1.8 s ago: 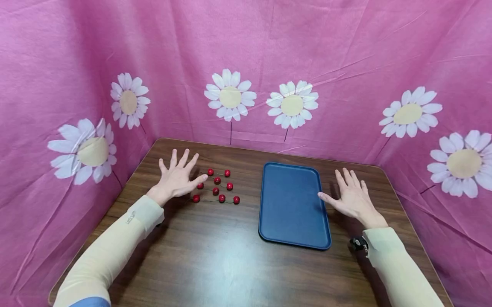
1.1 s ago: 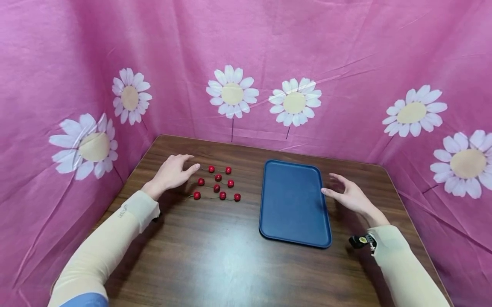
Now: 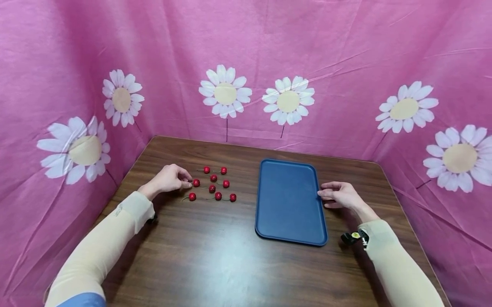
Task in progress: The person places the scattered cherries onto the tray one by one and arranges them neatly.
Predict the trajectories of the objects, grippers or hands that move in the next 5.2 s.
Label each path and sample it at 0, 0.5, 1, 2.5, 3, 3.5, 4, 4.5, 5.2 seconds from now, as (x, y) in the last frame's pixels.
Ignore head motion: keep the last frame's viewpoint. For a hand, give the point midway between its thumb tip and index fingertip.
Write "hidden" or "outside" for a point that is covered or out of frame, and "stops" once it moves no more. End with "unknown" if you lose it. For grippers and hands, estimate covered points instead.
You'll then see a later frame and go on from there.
red cherry: (196, 182) (196, 183) (197, 182) (224, 172) (243, 168) (266, 167) (284, 169) (299, 173) (306, 178)
left hand: (194, 184) (195, 186) (198, 184) (225, 171) (244, 169) (267, 168) (287, 169) (303, 173) (309, 180)

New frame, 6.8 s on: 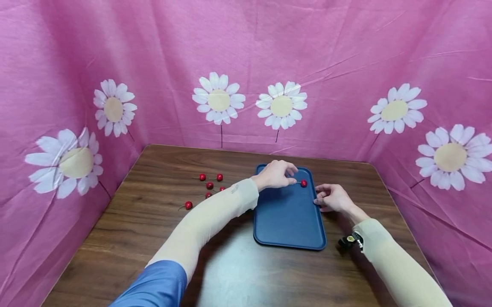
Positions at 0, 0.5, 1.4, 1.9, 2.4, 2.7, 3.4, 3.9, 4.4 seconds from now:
left hand: (303, 177) (291, 178) (253, 174) (230, 171) (209, 170) (200, 173) (201, 179) stops

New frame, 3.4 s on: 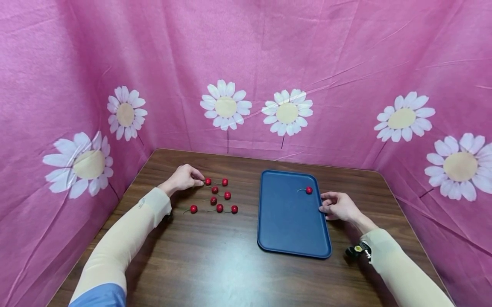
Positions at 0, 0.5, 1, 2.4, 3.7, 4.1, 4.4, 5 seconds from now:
red cherry: (208, 182) (208, 181) (208, 181) (234, 173) (272, 173) (286, 176) (294, 180) (294, 187)
left hand: (206, 183) (207, 184) (208, 183) (235, 175) (274, 174) (288, 177) (297, 181) (297, 188)

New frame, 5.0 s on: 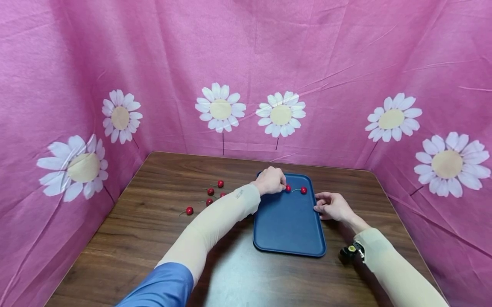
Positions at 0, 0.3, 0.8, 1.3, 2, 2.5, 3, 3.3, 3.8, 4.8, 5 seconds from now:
left hand: (291, 188) (291, 190) (292, 190) (292, 190) (283, 178) (266, 171) (245, 167) (231, 170) (211, 183) (211, 191) (210, 192)

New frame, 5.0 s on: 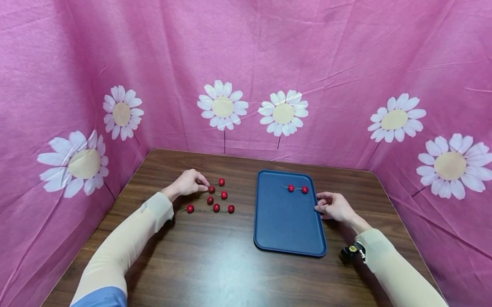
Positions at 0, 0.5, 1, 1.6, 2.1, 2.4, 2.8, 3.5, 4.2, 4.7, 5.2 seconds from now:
red cherry: (211, 189) (211, 189) (212, 189) (216, 181) (228, 173) (241, 169) (251, 167) (269, 174) (276, 185) stops
left hand: (211, 190) (213, 191) (212, 191) (216, 185) (228, 176) (241, 171) (252, 169) (270, 175) (278, 185) (275, 187) (274, 187)

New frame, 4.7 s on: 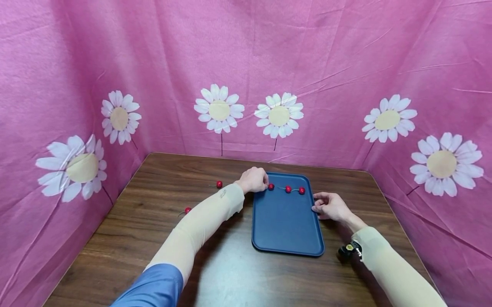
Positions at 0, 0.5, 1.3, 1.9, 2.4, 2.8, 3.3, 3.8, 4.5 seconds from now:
left hand: (272, 188) (271, 188) (270, 182) (256, 183) (236, 181) (220, 183) (200, 196) (189, 214) (187, 214)

